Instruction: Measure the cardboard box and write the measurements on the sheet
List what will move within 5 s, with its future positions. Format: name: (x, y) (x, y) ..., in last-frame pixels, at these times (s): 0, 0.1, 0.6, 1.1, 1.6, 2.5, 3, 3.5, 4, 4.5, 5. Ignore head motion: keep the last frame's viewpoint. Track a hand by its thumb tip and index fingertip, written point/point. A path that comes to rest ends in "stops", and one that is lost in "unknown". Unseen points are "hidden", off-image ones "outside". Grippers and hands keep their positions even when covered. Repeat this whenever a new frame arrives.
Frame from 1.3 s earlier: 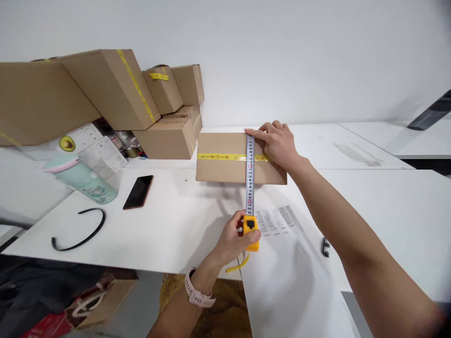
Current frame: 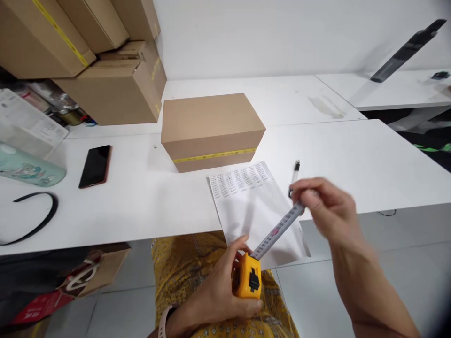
yellow tape measure: (248, 277) (248, 271) (171, 210) (152, 199) stops
black and white pen: (294, 177) (294, 177) (293, 180) (322, 184) (321, 190) (305, 178) (303, 179) (302, 178) stops
white paper sheet with handwritten numbers: (255, 214) (255, 214) (255, 214) (255, 214) (250, 206) (247, 189) stops
left hand: (257, 309)/(248, 240) (260, 304)/(241, 229) (183, 213)/(166, 188) (223, 204)/(225, 195) (273, 233)/(274, 195) (273, 211)/(290, 197) (271, 214)/(269, 196) (271, 212)/(269, 194) (268, 215)/(277, 199) (268, 215)/(273, 200) (269, 209)/(273, 195)
right hand: (296, 193)/(287, 189) (273, 227)/(262, 221) (289, 169)/(299, 168) (321, 174)/(314, 168) (317, 169)/(293, 171) (270, 178)/(277, 185) (270, 179)/(276, 186) (269, 180)/(276, 187) stops

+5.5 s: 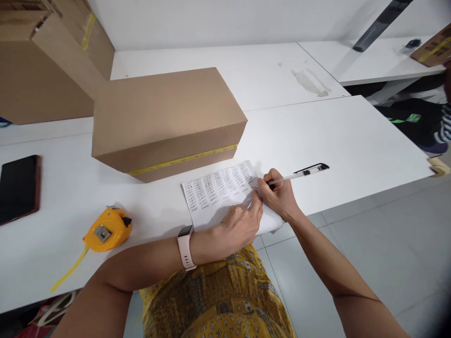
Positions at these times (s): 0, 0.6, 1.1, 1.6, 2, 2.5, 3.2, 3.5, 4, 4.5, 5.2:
black and white pen: (295, 175) (295, 175) (295, 174) (296, 174) (299, 173) (297, 174) (306, 175) (289, 195) (274, 215) (271, 214) (256, 209)
white paper sheet with handwritten numbers: (229, 201) (229, 201) (229, 201) (229, 201) (229, 201) (229, 201) (229, 201) (235, 223) (240, 234) (237, 235) (233, 222)
right hand: (258, 181)/(267, 187) (259, 180)/(267, 186) (260, 180)/(268, 187) (260, 179)/(269, 186) (261, 179)/(269, 185) (261, 179)/(269, 185) (266, 174)/(274, 181) (273, 166)/(267, 167) (258, 182)/(251, 185) (252, 187)/(253, 185) (246, 189)/(246, 182)

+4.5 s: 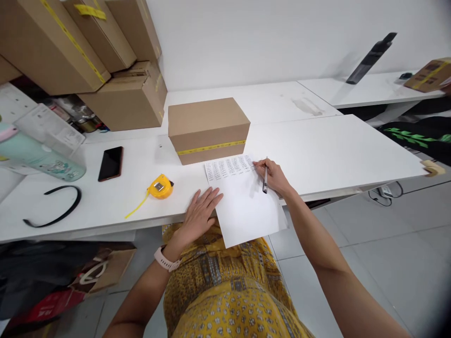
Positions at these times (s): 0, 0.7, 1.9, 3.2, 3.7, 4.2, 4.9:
yellow tape measure: (161, 187) (161, 187) (161, 187) (161, 187) (192, 179) (194, 147) (146, 116)
black and white pen: (266, 176) (258, 178) (256, 176) (275, 157) (267, 165) stops
left hand: (210, 215)/(223, 196) (210, 208)/(215, 189) (198, 150)/(191, 120) (160, 169)/(149, 159) (187, 174)/(195, 175) (192, 141)/(194, 137) (145, 105)/(151, 110)
right hand: (256, 168)/(257, 169) (252, 173)/(252, 169) (251, 173)/(249, 169) (269, 164)/(265, 157) (232, 172)/(225, 181) (224, 125)/(230, 142) (234, 106)/(239, 112)

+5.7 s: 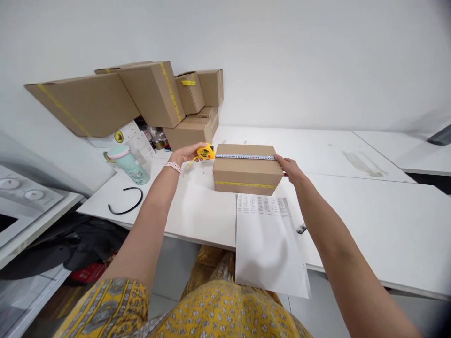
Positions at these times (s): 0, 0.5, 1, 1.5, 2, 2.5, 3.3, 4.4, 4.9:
cardboard box with yellow tape stripe: (247, 169) (247, 169) (247, 169) (247, 169) (247, 169) (247, 169) (256, 167) (253, 173) (253, 172)
yellow tape measure: (206, 152) (205, 153) (209, 153) (251, 190) (257, 186) (258, 188) (208, 169) (261, 234) (263, 231)
left hand: (208, 146)/(210, 150) (208, 146)/(211, 150) (212, 153)/(215, 154) (255, 179)/(260, 188) (262, 171)/(263, 181) (264, 177)/(263, 183) (215, 166)/(211, 162) (273, 241)/(263, 223) (274, 244)/(261, 220)
right hand: (273, 156)/(277, 163) (273, 156)/(277, 163) (276, 149)/(281, 153) (263, 140)/(260, 142) (255, 144)/(251, 149) (254, 143)/(251, 147) (287, 155)/(291, 144) (280, 157)/(265, 150) (277, 158)/(262, 150)

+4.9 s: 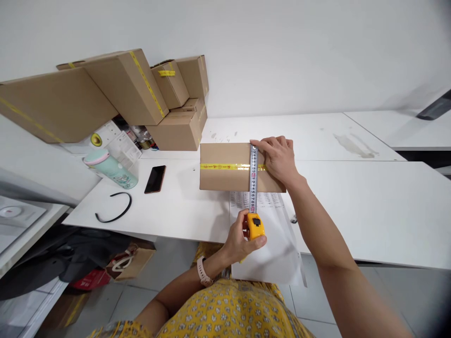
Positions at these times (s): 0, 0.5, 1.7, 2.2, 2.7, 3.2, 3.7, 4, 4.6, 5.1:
yellow tape measure: (255, 226) (255, 227) (254, 229) (203, 211) (238, 263) (242, 249) (204, 205) (202, 200) stops
black and white pen: (294, 220) (294, 220) (294, 220) (294, 220) (294, 220) (294, 220) (294, 220) (294, 220) (294, 220) (288, 201)
left hand: (267, 240)/(254, 215) (267, 241)/(254, 215) (266, 244)/(253, 218) (214, 216)/(201, 199) (244, 286)/(243, 245) (247, 268)/(237, 223) (206, 210)/(207, 195) (233, 227)/(233, 212) (245, 253)/(247, 220) (230, 243)/(247, 221)
right hand: (265, 149)/(249, 142) (266, 149)/(249, 143) (265, 150)/(249, 144) (254, 183)/(256, 173) (294, 167)/(273, 162) (259, 229)/(250, 220) (257, 235)/(254, 225) (262, 241)/(257, 230) (301, 219)/(303, 217) (306, 205)/(304, 201)

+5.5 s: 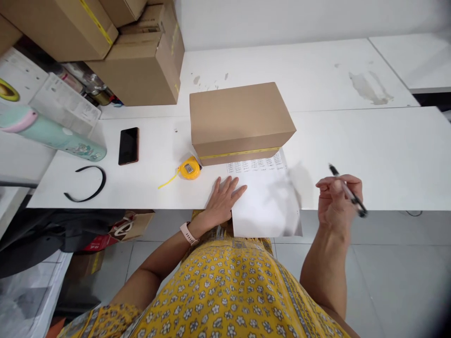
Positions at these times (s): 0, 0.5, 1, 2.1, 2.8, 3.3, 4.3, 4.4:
black and white pen: (347, 191) (287, 167) (289, 153) (280, 161) stops
left hand: (231, 204)/(246, 187) (237, 203)/(245, 187) (239, 204)/(245, 187) (251, 186)/(254, 176) stops
right hand: (332, 180)/(335, 180) (262, 162)/(257, 169) (259, 152)/(258, 161) (258, 163)/(262, 167) stops

